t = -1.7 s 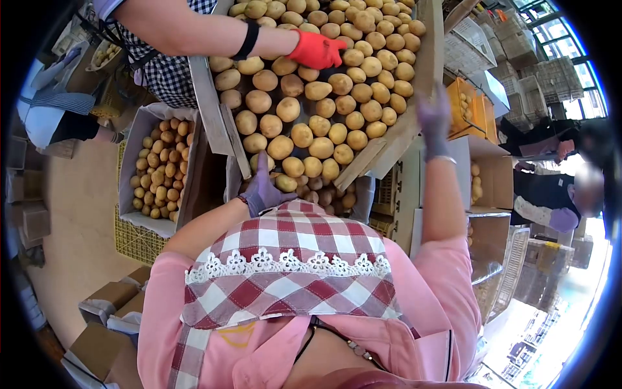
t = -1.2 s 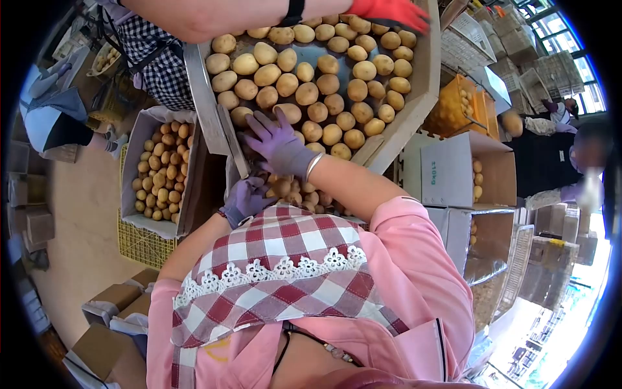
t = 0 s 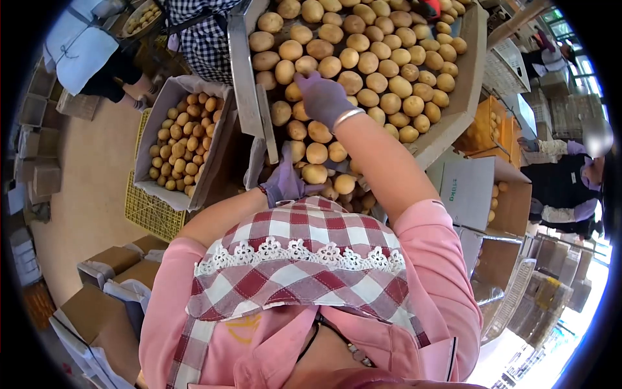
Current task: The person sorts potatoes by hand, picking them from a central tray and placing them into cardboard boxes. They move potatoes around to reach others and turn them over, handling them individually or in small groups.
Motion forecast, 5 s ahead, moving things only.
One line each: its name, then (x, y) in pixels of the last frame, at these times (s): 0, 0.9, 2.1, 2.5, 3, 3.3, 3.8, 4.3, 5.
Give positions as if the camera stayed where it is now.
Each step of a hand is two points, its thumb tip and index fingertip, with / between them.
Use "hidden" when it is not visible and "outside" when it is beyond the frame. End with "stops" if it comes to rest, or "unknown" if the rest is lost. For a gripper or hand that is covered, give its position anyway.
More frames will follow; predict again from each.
large yellow potato: (306, 66) (470, 81) hidden hidden hidden hidden hidden hidden hidden
left hand: (287, 139)/(316, 153) (318, 182)/(307, 135) (295, 136)/(311, 148) (303, 132)/(299, 145) (328, 110)/(336, 119) (309, 112)/(317, 139) (333, 125)/(316, 112) (297, 117)/(301, 134) (259, 225)/(239, 222)
right hand: (312, 99)/(302, 80) (457, 93)/(478, 79) (343, 143)/(340, 107) (375, 133)/(380, 112) (322, 201)/(330, 184) (288, 175)/(298, 164) (330, 180)/(329, 165) (308, 123)/(307, 101) (368, 90)/(369, 73)

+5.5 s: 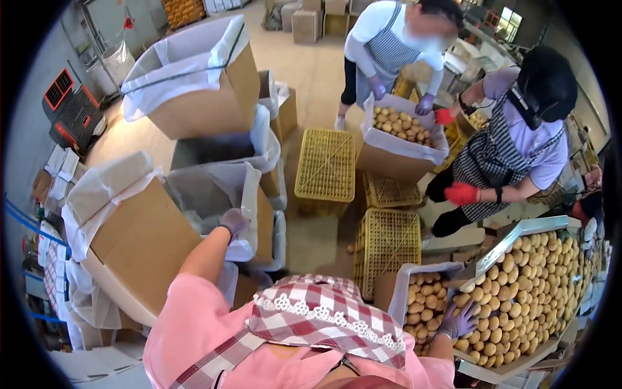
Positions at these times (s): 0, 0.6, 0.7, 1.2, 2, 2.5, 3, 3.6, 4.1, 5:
cardboard box with white plastic liner: (220, 209) (256, 213) (257, 213) (262, 208) (384, 280) (416, 305) (419, 301) (424, 328) stops
left hand: (252, 217)/(248, 217) (252, 261)/(249, 257) (253, 259)/(251, 255) (250, 255)/(251, 248) (357, 312)/(355, 311) (415, 293)/(426, 280) (423, 270)/(427, 264) (468, 286)/(451, 302) (468, 285)/(461, 305) (476, 296)/(459, 309)
right hand: (456, 306)/(474, 297) (456, 301)/(475, 295) (456, 301)/(475, 294) (457, 297)/(474, 290) (456, 299)/(475, 294) (458, 299)/(475, 294) (465, 299)/(483, 294) (513, 324)/(517, 340) (480, 295)/(497, 288) (514, 349)/(525, 353)

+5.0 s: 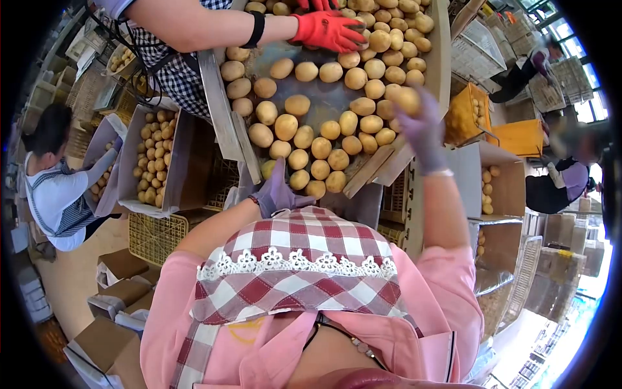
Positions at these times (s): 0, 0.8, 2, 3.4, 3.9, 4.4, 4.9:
pale yellow potato: hidden hidden hidden (294, 179) (273, 159) (275, 170) (286, 172)
left hand: (282, 154)/(300, 169) (271, 161)/(294, 172) (264, 152)/(291, 170) (288, 171)/(299, 171) (272, 154)/(294, 165) (281, 169)/(290, 170) (276, 158)/(292, 167)
right hand: (393, 105)/(412, 85) (304, 103)/(313, 91) (356, 155)/(391, 114) (327, 148)/(328, 122) (322, 134)/(324, 110) (304, 157)/(292, 143) (350, 145)/(355, 124)

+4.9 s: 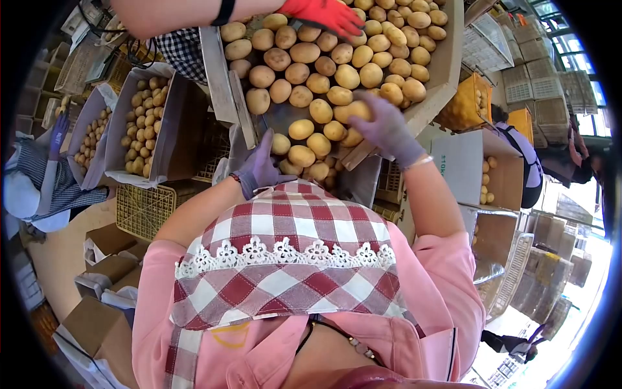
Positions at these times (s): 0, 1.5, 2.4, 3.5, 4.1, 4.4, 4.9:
oval yellow potato: hidden hidden hidden (262, 105) (506, 143) hidden hidden
left hand: (271, 127)/(287, 139) (266, 125)/(291, 136) (267, 120)/(297, 136) (260, 127)/(289, 142) (273, 113)/(303, 130) (286, 126)/(296, 139) (264, 119)/(292, 136)
right hand: (352, 117)/(358, 96) (313, 124)/(309, 102) (461, 119)/(477, 110) (282, 141)/(259, 122) (496, 138)/(512, 130) (391, 113)/(398, 100) (303, 119)/(317, 94)

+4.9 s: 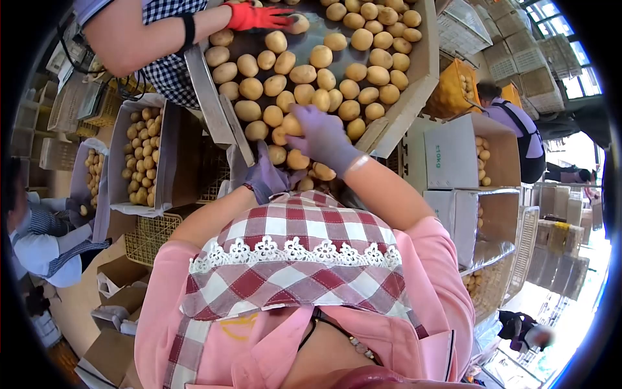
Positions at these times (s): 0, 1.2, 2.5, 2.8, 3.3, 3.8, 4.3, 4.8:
left hand: (259, 137)/(288, 150) (271, 146)/(289, 152) (257, 144)/(283, 151) (265, 144)/(273, 150) (255, 143)/(285, 151) (262, 147)/(267, 153) (255, 142)/(281, 148) (265, 169)/(274, 164)
right hand: (296, 133)/(306, 107) (312, 157)/(308, 138) (298, 178)/(287, 158) (345, 91)/(369, 74) (287, 159)/(284, 137) (362, 81)/(379, 66) (275, 151)/(272, 129) (342, 92)/(353, 81)

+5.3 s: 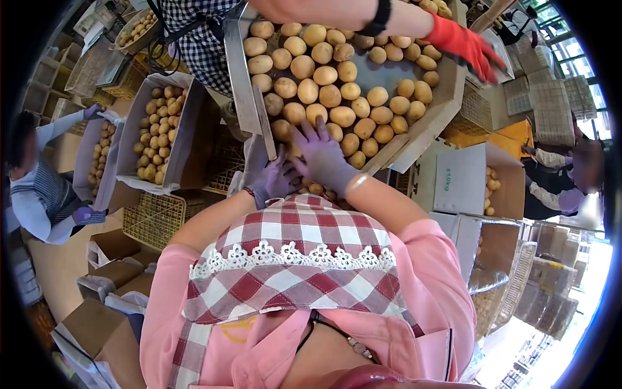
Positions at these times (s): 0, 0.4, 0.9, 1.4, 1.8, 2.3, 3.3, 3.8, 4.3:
large blemished potato: hidden hidden hidden (321, 114) (321, 114) (321, 114) (393, 133) (543, 254) hidden
left hand: (280, 145)/(298, 154) (281, 141)/(299, 153) (283, 140)/(300, 156) (294, 151)/(301, 150) (287, 136)/(314, 154) (289, 132)/(315, 159) (294, 134)/(322, 156) (309, 113)/(323, 141) (324, 141)/(314, 167)
right hand: (295, 156)/(296, 129) (301, 160)/(294, 136) (345, 96)/(369, 84) (306, 173)/(297, 146) (318, 152)/(318, 140) (501, 236)/(513, 236) (376, 143)/(391, 118) (516, 243)/(530, 240) (443, 145)/(456, 127)

